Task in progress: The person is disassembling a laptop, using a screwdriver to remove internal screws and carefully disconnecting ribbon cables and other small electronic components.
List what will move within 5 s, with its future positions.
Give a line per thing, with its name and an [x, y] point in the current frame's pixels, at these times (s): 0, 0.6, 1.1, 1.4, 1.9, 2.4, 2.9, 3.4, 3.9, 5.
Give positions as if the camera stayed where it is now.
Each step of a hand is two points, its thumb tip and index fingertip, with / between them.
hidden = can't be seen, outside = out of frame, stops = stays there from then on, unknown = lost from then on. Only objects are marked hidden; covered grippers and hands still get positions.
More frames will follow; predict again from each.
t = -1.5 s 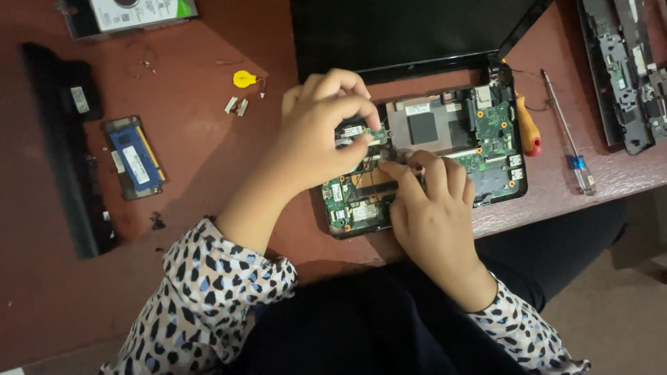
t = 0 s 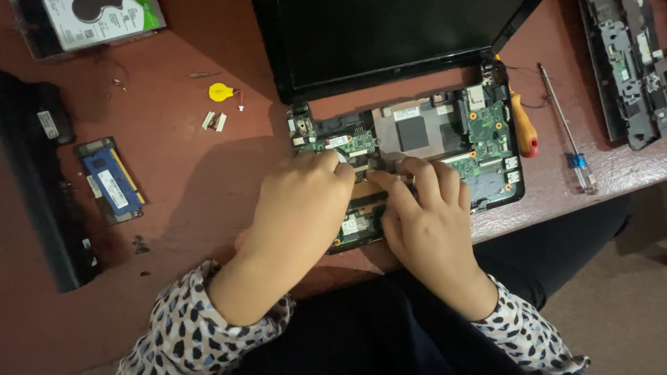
left hand: [313, 188]/[330, 196] [310, 191]/[325, 193] [314, 186]/[324, 193] [322, 181]/[322, 188] [329, 184]/[325, 194] [334, 195]/[318, 214] [335, 197]/[310, 210] [318, 196]/[299, 201] [340, 195]/[337, 198] [320, 176]/[330, 190]
right hand: [397, 200]/[376, 172] [396, 198]/[374, 173] [382, 186]/[356, 161] [381, 180]/[356, 161] [380, 183]/[354, 160] [374, 181]/[354, 162] [374, 176]/[359, 161] [373, 177]/[367, 165] [373, 177]/[353, 160] [374, 178]/[359, 161]

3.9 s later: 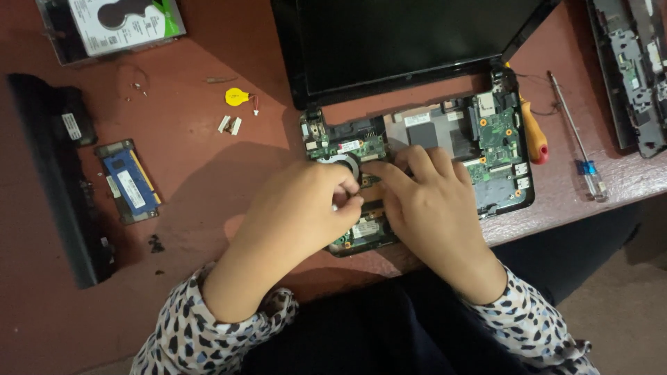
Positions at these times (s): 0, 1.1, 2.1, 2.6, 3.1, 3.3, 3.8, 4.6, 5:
short cable with two white connectors: [229, 125] [229, 125] [229, 125] [229, 125] [229, 125] [232, 123] [332, 154] [386, 167] [371, 165]
left hand: [355, 199]/[352, 202] [335, 180]/[345, 194] [357, 219]/[349, 226] [347, 196]/[343, 208] [202, 110]/[208, 98] [237, 135]/[231, 118] [322, 152]/[326, 148] [378, 174]/[379, 171] [359, 187]/[354, 170]
right hand: [388, 181]/[369, 165] [388, 182]/[374, 166] [482, 170]/[477, 163] [479, 168]/[479, 160] [481, 168]/[481, 160] [481, 168]/[483, 160] [485, 168]/[480, 160] [392, 161]/[392, 158] [386, 155]/[381, 161]

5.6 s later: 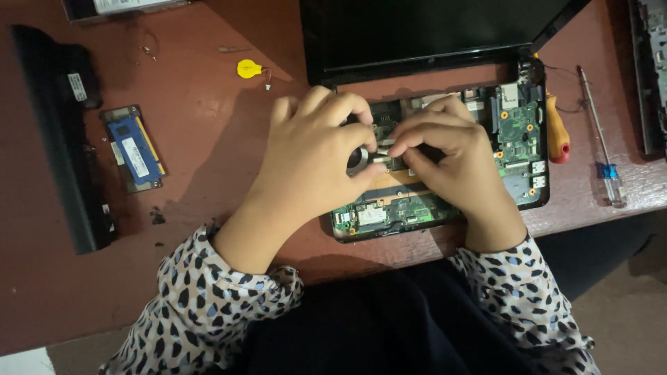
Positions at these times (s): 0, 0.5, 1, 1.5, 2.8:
left hand: [382, 165]/[365, 152] [364, 155]/[356, 166] [356, 160]/[354, 174] [377, 150]/[364, 151] [370, 150]/[362, 159]

